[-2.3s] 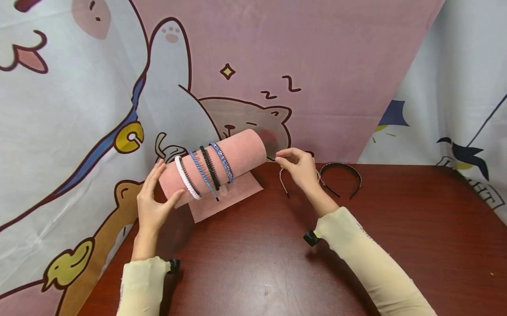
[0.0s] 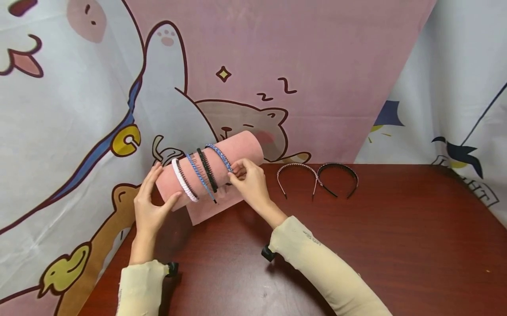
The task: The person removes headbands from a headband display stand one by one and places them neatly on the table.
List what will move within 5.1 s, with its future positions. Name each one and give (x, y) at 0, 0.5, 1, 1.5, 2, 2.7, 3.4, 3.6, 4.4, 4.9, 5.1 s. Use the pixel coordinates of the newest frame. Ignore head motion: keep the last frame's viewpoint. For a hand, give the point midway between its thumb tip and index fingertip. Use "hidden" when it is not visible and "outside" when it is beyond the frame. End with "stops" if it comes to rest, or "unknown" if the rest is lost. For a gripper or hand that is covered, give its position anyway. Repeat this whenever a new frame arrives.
dark blue glittery headband: (223, 157) (231, 154) (246, 149) (261, 143) (274, 141) (286, 154) (322, 156) (330, 156) (363, 155) (377, 156) (379, 156)
right hand: (236, 171) (248, 175) (259, 173) (273, 167) (289, 161) (312, 164) (348, 166) (355, 166) (392, 165) (405, 161) (407, 160)

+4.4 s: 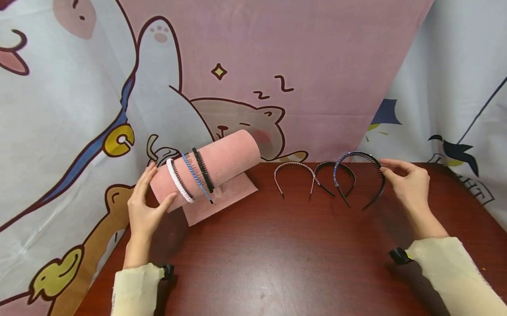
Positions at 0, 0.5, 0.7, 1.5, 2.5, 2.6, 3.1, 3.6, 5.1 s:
dark blue glittery headband: (360, 154) (374, 155) (376, 155) (375, 161) (374, 165) stops
right hand: (390, 164) (402, 159) (404, 159) (405, 165) (401, 166) (402, 165) (400, 158) (393, 157) (344, 165)

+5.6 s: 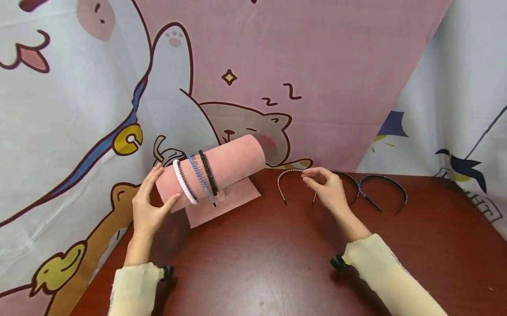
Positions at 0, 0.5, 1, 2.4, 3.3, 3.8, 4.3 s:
black toothed headband: (208, 171) (208, 171) (208, 171) (255, 155) (295, 165) (333, 171) (372, 172)
right hand: (310, 175) (257, 183) (220, 187) (268, 179) (316, 173) (353, 179) (397, 181)

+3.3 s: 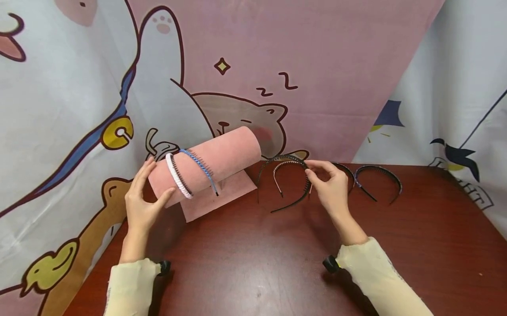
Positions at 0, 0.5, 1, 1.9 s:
black toothed headband: (292, 158) (330, 164) (368, 164) (428, 169)
right hand: (312, 166) (349, 171) (393, 173) (451, 167)

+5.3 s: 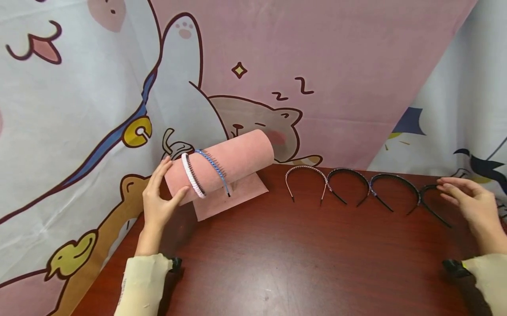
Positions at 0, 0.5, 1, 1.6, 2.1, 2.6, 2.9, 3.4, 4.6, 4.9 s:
right hand: (449, 182) (431, 182) (410, 183) (391, 186) (373, 186) (347, 186) (327, 184) (287, 173) (219, 169) (223, 170)

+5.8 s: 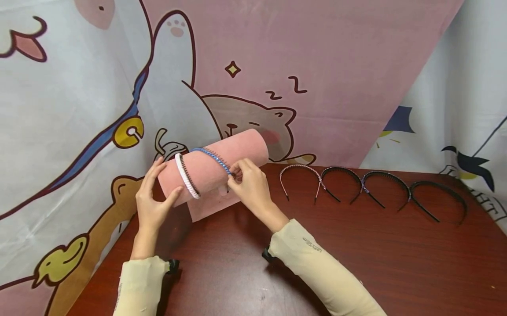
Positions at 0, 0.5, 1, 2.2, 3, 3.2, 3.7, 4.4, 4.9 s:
light blue striped headband: (221, 162) (227, 160) (228, 160) (236, 162) (251, 159) (262, 153) (311, 125) (308, 159) (302, 178)
right hand: (237, 175) (244, 177) (246, 178) (254, 180) (270, 178) (280, 176) (320, 161) (336, 184) (334, 197)

